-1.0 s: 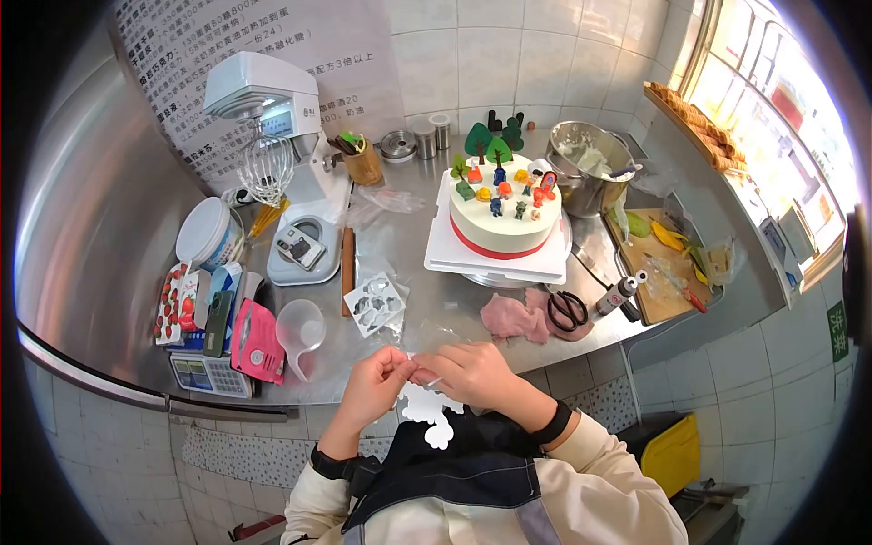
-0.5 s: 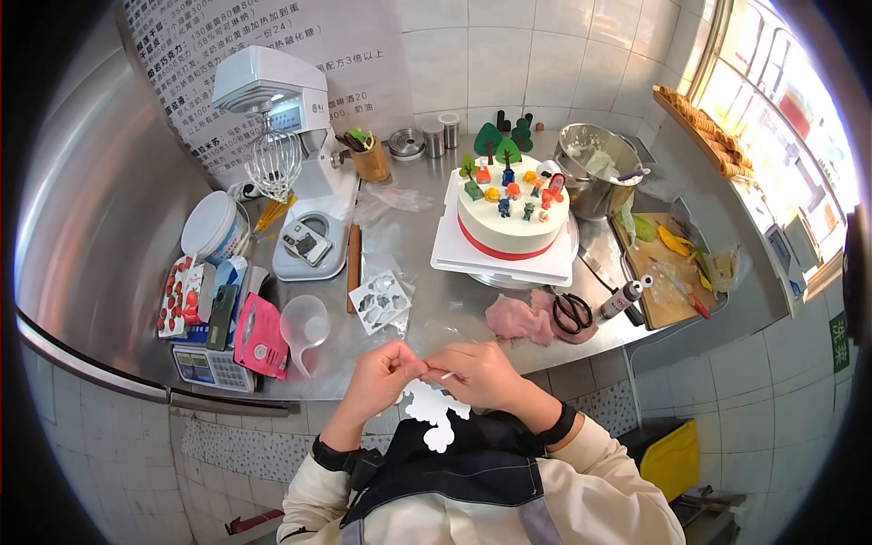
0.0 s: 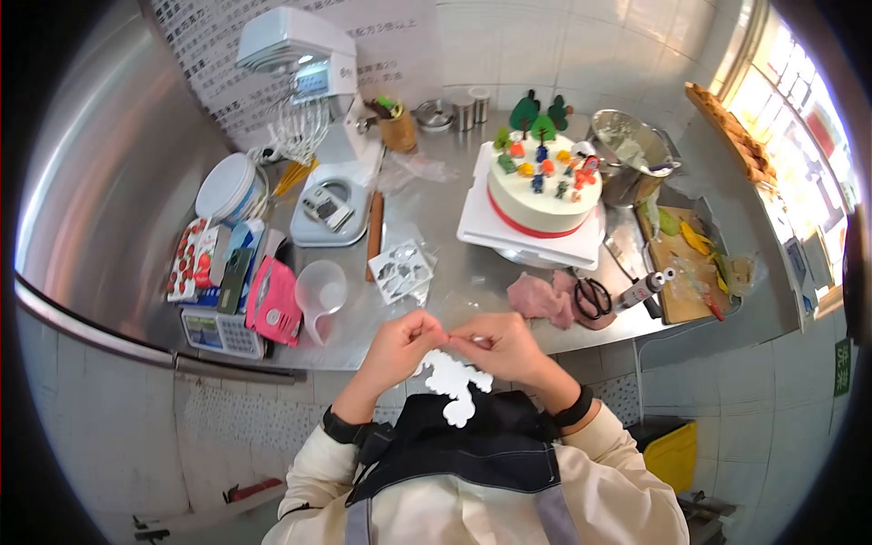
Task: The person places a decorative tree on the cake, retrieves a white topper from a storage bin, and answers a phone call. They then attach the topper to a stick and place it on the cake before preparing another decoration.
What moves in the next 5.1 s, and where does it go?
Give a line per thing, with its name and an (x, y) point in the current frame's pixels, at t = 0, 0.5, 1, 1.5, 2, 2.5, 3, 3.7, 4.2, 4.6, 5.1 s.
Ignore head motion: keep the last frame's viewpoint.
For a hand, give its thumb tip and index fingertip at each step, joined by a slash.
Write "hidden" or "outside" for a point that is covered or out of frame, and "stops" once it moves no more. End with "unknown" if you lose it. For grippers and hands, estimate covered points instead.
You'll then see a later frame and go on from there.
white-backed birthday cake topper: (454, 381) (446, 381) (450, 389) (454, 393) (473, 384) (466, 381) (457, 395) (470, 383) (468, 378) (446, 378) (463, 359)
thin white stick: (477, 338) (464, 348) (497, 315) (490, 309) (468, 320) (465, 316) (470, 318) (485, 313) (480, 317) (492, 315) (508, 331)
left hand: (440, 333)/(438, 338) (436, 327)/(437, 330) (444, 329)/(445, 327) (448, 333)/(447, 332) (451, 323)/(449, 320) (444, 324)/(441, 320) (441, 328)/(439, 326) (445, 324)/(442, 303) (448, 324)/(451, 314) (439, 313)/(440, 309) (448, 309)/(449, 308)
right hand: (454, 346)/(452, 339) (447, 339)/(445, 329) (460, 323)/(459, 323) (478, 321)/(478, 315) (473, 327)/(478, 317) (472, 326)/(475, 317) (473, 321)/(481, 318) (495, 315)/(506, 313) (493, 324)/(498, 318) (501, 318)/(511, 314) (485, 352)/(486, 351)

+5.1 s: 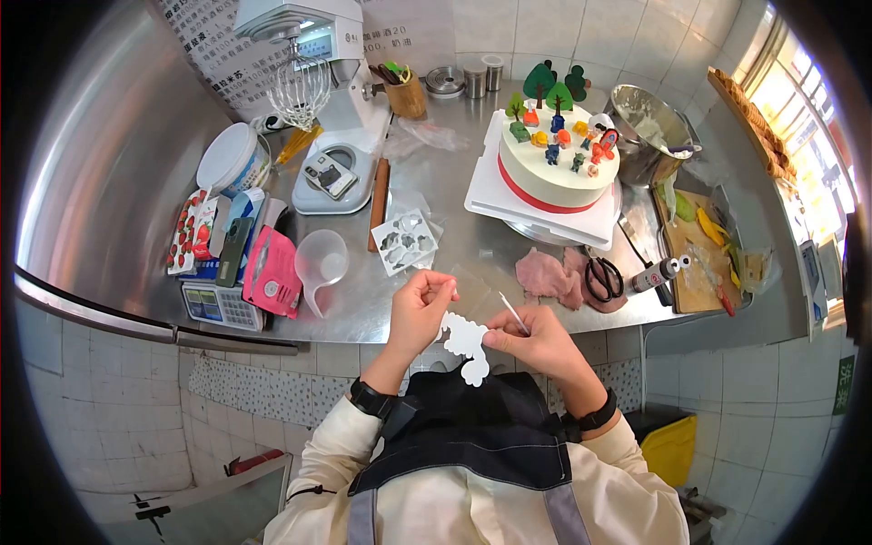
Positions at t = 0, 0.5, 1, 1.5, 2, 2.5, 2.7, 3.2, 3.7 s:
white-backed birthday cake topper: (465, 339) (535, 304) (514, 288) (475, 307) (470, 319) (465, 324) (464, 324) (470, 299) (471, 282)
thin white stick: (514, 312) (580, 308) (570, 297) (493, 310) (482, 325) (481, 325) (478, 328) hidden hidden
left hand: (451, 284)/(452, 283) (460, 293)/(461, 288) (489, 299)/(502, 295) (469, 323)/(482, 311) (462, 339)/(480, 329) (456, 327)/(464, 341) (453, 331)/(456, 346) (418, 286)/(451, 300) (462, 297)/(474, 285)
right hand: (488, 333)/(489, 331) (561, 310)/(557, 319) (543, 295)/(535, 303) (512, 313)/(515, 309) (499, 326)/(502, 323) (492, 324)/(496, 320) (488, 327)/(491, 326) (485, 301)/(481, 307) (493, 313)/(480, 289)

